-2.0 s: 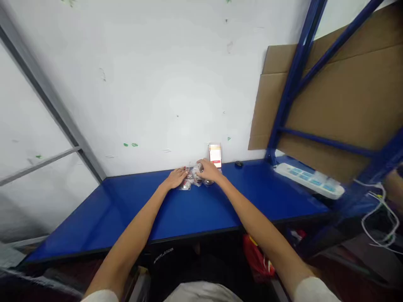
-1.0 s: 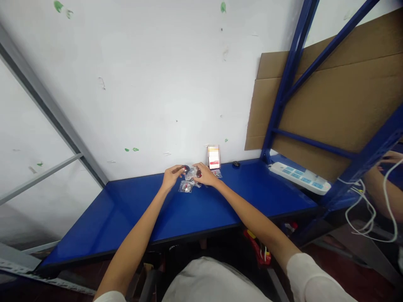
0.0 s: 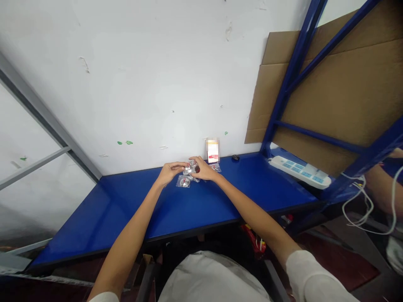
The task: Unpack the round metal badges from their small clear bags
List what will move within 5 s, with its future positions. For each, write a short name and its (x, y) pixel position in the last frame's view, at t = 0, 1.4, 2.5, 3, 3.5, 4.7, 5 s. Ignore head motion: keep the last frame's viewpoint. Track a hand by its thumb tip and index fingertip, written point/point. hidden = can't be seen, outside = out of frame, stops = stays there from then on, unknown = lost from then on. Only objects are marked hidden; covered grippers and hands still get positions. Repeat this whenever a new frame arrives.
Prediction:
left hand: (186, 169)/(188, 166) (188, 168)/(189, 167) (192, 169)/(195, 169) (181, 166)/(183, 168) (185, 184)/(185, 177) (184, 162)/(185, 165) (181, 161)/(177, 155)
right hand: (191, 174)/(189, 160) (196, 169)/(192, 159) (195, 171)/(191, 161) (195, 170)/(191, 163) (196, 169)/(192, 163) (192, 158)/(188, 161) (191, 157)/(187, 161)

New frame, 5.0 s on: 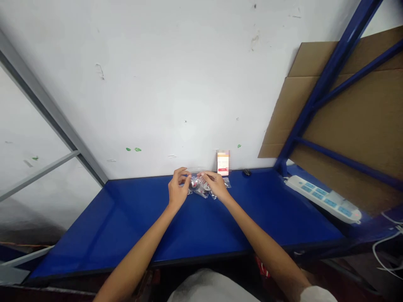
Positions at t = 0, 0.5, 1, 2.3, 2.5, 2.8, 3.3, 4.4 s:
round badge in clear bag: (196, 181) (199, 182) (200, 183) (202, 185) (193, 180) (184, 181) (181, 180) hidden
left hand: (190, 175)/(187, 168) (194, 177)/(197, 176) (195, 179)/(200, 178) (199, 182)/(199, 182) (189, 176)/(189, 178) (180, 174)/(180, 175) (175, 177)/(175, 177) (200, 181)/(202, 181)
right hand: (202, 172)/(197, 174) (205, 173)/(198, 176) (206, 171)/(203, 179) (204, 179)/(202, 177) (208, 177)/(205, 173) (210, 178)/(205, 176) (208, 181)/(204, 181) (202, 178)/(200, 175)

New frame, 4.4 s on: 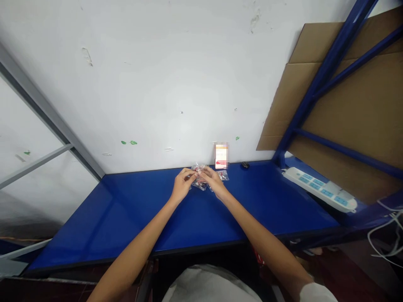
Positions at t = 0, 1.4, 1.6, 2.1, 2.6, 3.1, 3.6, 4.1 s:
round badge in clear bag: (198, 172) (200, 170) (199, 170) (193, 170) (182, 176) (183, 174) hidden hidden
left hand: (198, 175)/(199, 175) (201, 177)/(200, 173) (202, 177)/(202, 172) (196, 173)/(196, 172) (179, 175)/(179, 174) (182, 171)/(178, 165) (188, 177)/(190, 169) (181, 175)/(186, 171)
right hand: (199, 172)/(197, 169) (206, 167)/(201, 166) (205, 167)/(201, 166) (212, 163)/(208, 164) (214, 176)/(210, 173) (206, 185)/(202, 174) (201, 190)/(194, 181) (201, 191)/(194, 181)

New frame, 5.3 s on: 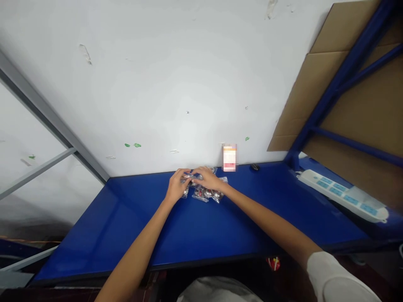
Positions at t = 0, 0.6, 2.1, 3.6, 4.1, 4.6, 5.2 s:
round badge in clear bag: (191, 179) (192, 176) (205, 179) (203, 188) stops
left hand: (191, 177)/(192, 171) (187, 173)/(188, 164) (199, 178)/(199, 179) (200, 187)/(200, 193) (198, 184)/(199, 183) (205, 194)/(208, 186) (203, 187)/(204, 184)
right hand: (192, 180)/(190, 175) (196, 172)/(193, 173) (209, 175)/(207, 175) (207, 187)/(204, 187) stops

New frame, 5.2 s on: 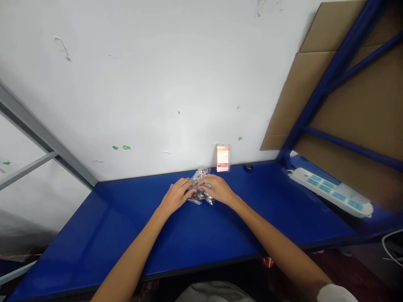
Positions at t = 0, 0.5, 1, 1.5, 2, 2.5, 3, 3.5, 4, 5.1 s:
round badge in clear bag: (196, 190) (197, 188) (198, 189) (198, 189) (197, 190) (197, 191) (195, 191) (197, 191) (174, 176) (178, 180)
left hand: (195, 191)/(197, 187) (192, 186)/(196, 185) (194, 189)/(197, 188) (195, 190)/(198, 188) (193, 189)/(196, 188) (192, 188)/(195, 187) (191, 188)/(195, 186) (193, 188)/(196, 186) (171, 173)/(173, 178) (172, 180)/(171, 177)
right hand: (200, 187)/(197, 187) (201, 183)/(198, 183) (199, 187)/(197, 186) (202, 185)/(197, 187) (200, 185)/(196, 186) (200, 186)/(195, 186) (199, 187)/(195, 184) (201, 185)/(198, 185) (202, 182)/(197, 182) (207, 181)/(200, 181)

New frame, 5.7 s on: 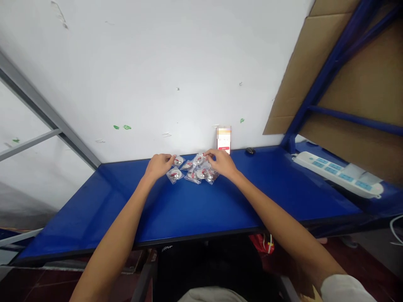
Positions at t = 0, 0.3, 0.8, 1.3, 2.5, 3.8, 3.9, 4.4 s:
left hand: (176, 156)/(173, 165) (178, 179)/(173, 165) (182, 167)/(180, 162) (195, 164)/(194, 159) (198, 166)/(197, 163) (195, 164)/(195, 161) (196, 164)/(194, 158) (194, 163)/(196, 161)
right hand: (210, 157)/(204, 157) (209, 157)/(207, 158) (203, 167)/(200, 156) (205, 161)/(202, 161) (201, 164)/(199, 164) (199, 165)/(201, 158) (199, 164)/(201, 159) (200, 162)/(198, 160)

